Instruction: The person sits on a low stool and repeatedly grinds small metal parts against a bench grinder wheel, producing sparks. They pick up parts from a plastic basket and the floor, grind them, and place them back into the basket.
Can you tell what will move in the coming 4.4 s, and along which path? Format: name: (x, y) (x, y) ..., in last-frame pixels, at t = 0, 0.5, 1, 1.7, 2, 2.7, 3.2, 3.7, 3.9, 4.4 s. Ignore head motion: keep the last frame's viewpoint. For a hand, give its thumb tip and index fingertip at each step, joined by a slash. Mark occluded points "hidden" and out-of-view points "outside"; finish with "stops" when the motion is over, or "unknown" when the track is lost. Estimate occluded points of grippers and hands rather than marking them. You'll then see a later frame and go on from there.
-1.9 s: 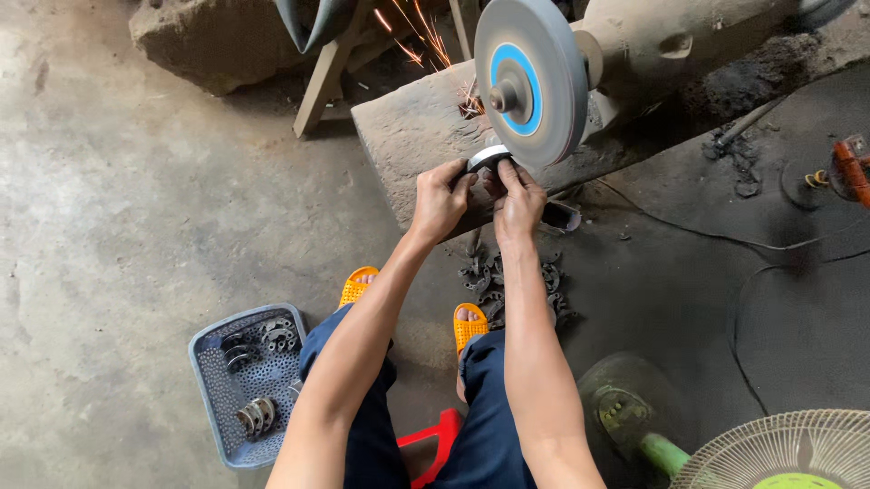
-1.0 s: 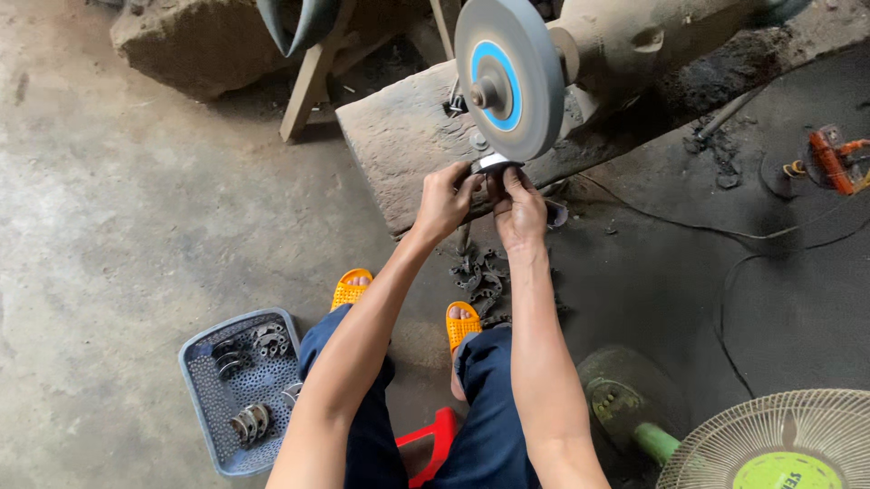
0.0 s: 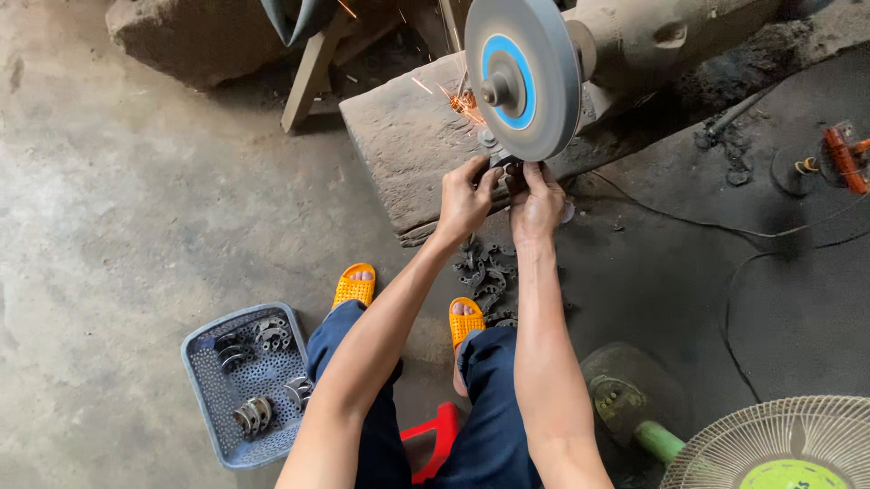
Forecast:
curved metal clutch shoe: (504, 164) (503, 160) (486, 164) (494, 158) (503, 157) (491, 160) (486, 155) (488, 160) (486, 157) (479, 154)
left hand: (499, 165)/(496, 166) (497, 169)/(495, 169) (468, 174)/(464, 166) (488, 175)/(488, 173) (496, 166)/(494, 166) (479, 178)/(479, 178) (473, 170)/(471, 173) (471, 181)/(472, 170) (472, 179)/(474, 177) (463, 175)/(463, 175)
right hand: (527, 155)/(528, 155) (528, 153)/(526, 154) (499, 167)/(498, 165) (514, 154)/(514, 151) (523, 158)/(523, 155) (509, 158)/(508, 158) (505, 157)/(502, 156) (501, 163)/(500, 161) (499, 157)/(496, 158) (492, 155)/(491, 155)

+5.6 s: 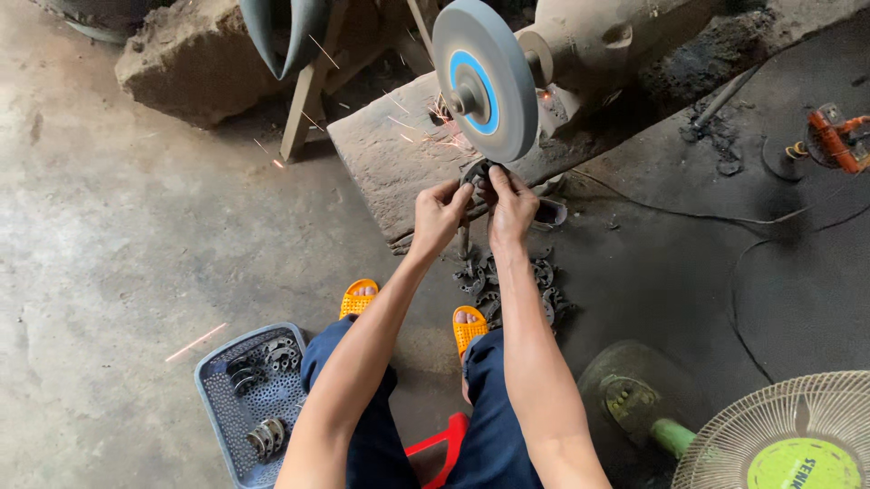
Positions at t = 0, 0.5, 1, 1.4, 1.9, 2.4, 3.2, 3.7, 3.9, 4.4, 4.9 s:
curved metal clutch shoe: (477, 170) (470, 172) (488, 168) (488, 165) (474, 174) (447, 276) (399, 413) (439, 325) (451, 253) (467, 172) (459, 168)
left hand: (465, 186)/(468, 198) (454, 189)/(448, 180) (478, 180)/(470, 165) (478, 177)/(472, 168) (455, 192)/(450, 181) (446, 321)/(438, 297) (399, 461)/(391, 443) (409, 358)/(412, 336) (433, 287)/(427, 282) (449, 191)/(450, 188) (447, 185)/(447, 184)
right hand: (493, 167)/(496, 168) (480, 175)/(479, 174) (507, 172)/(507, 172) (507, 172)/(506, 169) (489, 176)/(488, 173) (458, 256)/(453, 257) (416, 392)/(412, 386) (456, 317)/(445, 310) (465, 253)/(461, 251) (477, 174)/(475, 174) (475, 171)/(472, 173)

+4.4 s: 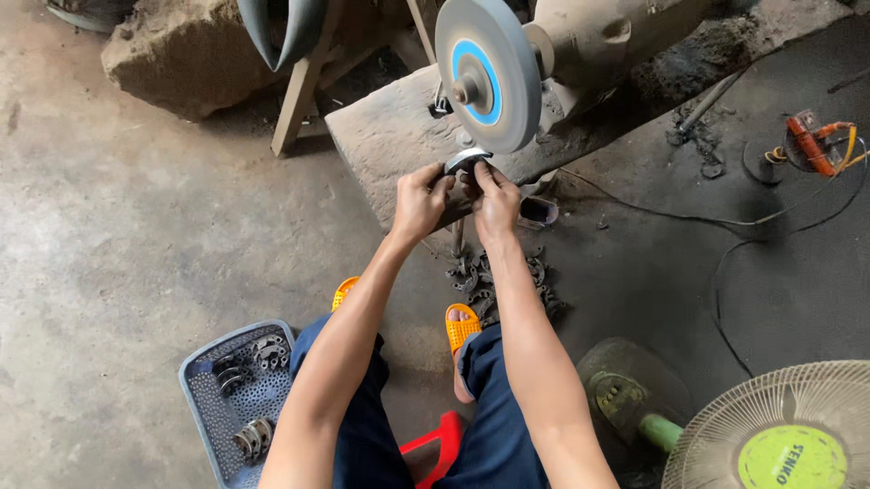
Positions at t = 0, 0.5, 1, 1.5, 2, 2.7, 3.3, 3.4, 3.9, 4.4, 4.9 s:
curved metal clutch shoe: (468, 159) (459, 155) (461, 153) (452, 156) (424, 261) (225, 404) (257, 365) (259, 363) hidden hidden hidden
left hand: (449, 178)/(450, 175) (448, 171)/(448, 170) (447, 169)/(448, 162) (433, 172)/(434, 165) (422, 292)/(424, 278) (252, 401)/(250, 403) (281, 362)/(277, 376) (281, 362)/(281, 371) (255, 344)/(258, 344) (490, 324)/(496, 309) (486, 314)/(483, 292)
right hand: (477, 162)/(475, 162) (475, 159)/(471, 162) (473, 157)/(471, 161) (464, 160)/(461, 161) (436, 244)/(430, 247) (458, 305)/(454, 298) (441, 293)/(440, 286) (441, 293)/(440, 287) (496, 282)/(495, 275) (569, 341)/(574, 337) (529, 279)/(540, 283)

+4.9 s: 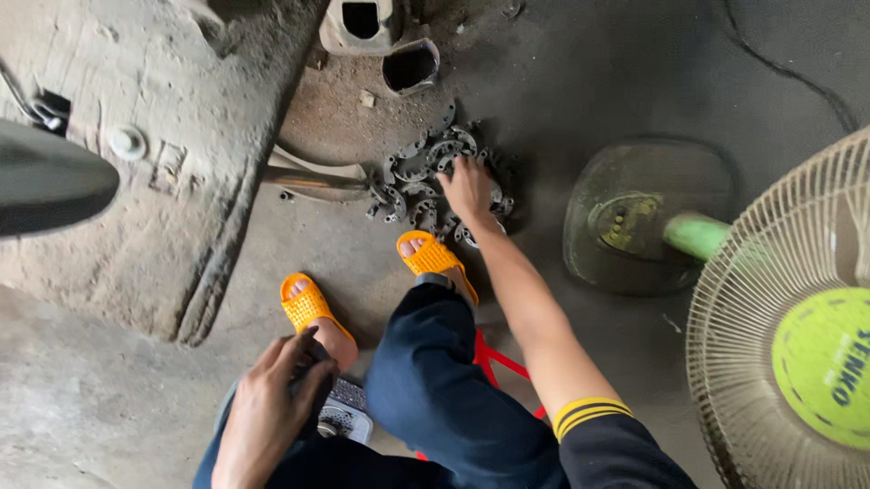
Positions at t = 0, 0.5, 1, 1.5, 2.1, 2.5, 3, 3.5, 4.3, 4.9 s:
curved metal clutch shoe: hidden (456, 188) (259, 473) (144, 314) (89, 199) (85, 204) (94, 204) (98, 201) (77, 220) (89, 220)
left hand: (330, 370)/(319, 332) (318, 393)/(303, 360) (314, 477)/(320, 471) (164, 347)/(154, 338) (62, 235)/(67, 228) (58, 234)/(52, 233) (74, 230)/(71, 227) (75, 234)/(72, 233) (66, 237)/(69, 246) (74, 253)/(77, 253)
right hand: (440, 173)/(455, 167) (451, 192)/(456, 197) outside (153, 318)/(154, 301) (124, 177)/(141, 164) (121, 176)/(138, 162) (128, 174)/(140, 161) (131, 167)/(146, 156) (87, 190)/(109, 172) (111, 185)/(117, 177)

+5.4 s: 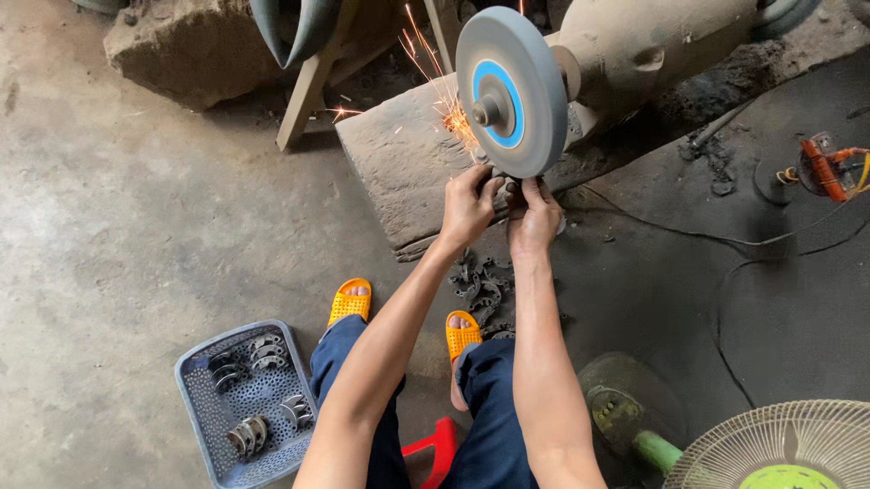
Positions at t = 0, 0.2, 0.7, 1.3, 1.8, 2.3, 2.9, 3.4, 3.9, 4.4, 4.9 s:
curved metal clutch shoe: (504, 174) (490, 171) (492, 177) (501, 173) (499, 175) (501, 179) (500, 178) (470, 177) (476, 173) stops
left hand: (504, 175)/(499, 176) (485, 181)/(480, 185) (482, 193)/(480, 187) (497, 184)/(493, 181) (493, 173)/(491, 170) (493, 179)/(495, 172) (497, 183)/(497, 179) (452, 196)/(449, 183) (461, 198)/(461, 190) stops
right hand: (526, 173)/(523, 173) (507, 168)/(507, 167) (507, 173)/(507, 170) (521, 165)/(521, 164) (520, 173)/(519, 174) (513, 177)/(516, 174) (510, 170)/(518, 163) (478, 179)/(477, 175) (485, 173)/(483, 178) (485, 170)/(482, 175) (491, 174)/(489, 178)

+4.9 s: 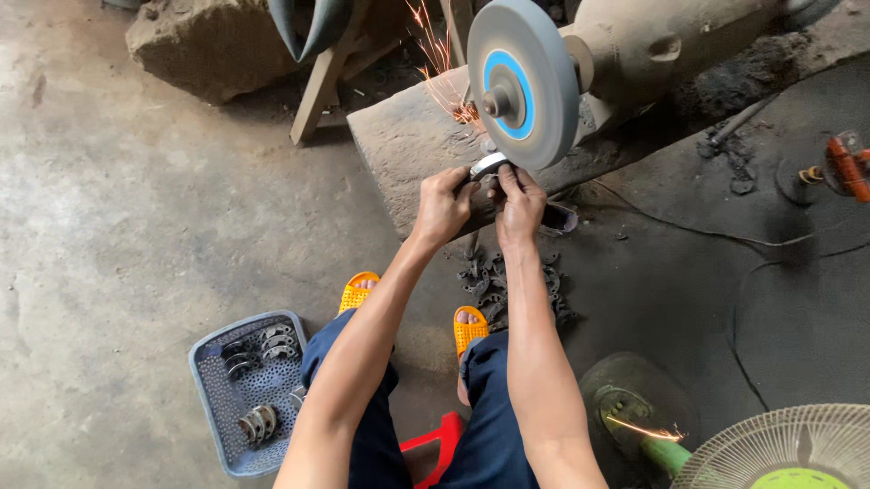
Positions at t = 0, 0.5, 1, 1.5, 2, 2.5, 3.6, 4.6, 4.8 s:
curved metal clutch shoe: (489, 164) (493, 166) (477, 169) (488, 162) (487, 163) (495, 166) (483, 164) (470, 171) (492, 171)
left hand: (475, 184)/(472, 176) (487, 181)/(484, 173) (460, 190)/(458, 176) (480, 186)/(478, 175) (473, 188)/(472, 185) (480, 189)/(481, 183) (468, 188)/(468, 188) (451, 191)/(450, 180) (477, 191)/(476, 180)
right hand: (502, 165)/(500, 169) (510, 166)/(511, 167) (486, 171)/(487, 171) (502, 165)/(501, 169) (501, 161)/(505, 162) (511, 165)/(509, 169) (493, 166)/(492, 171) (479, 173)/(478, 175) (505, 173)/(503, 176)

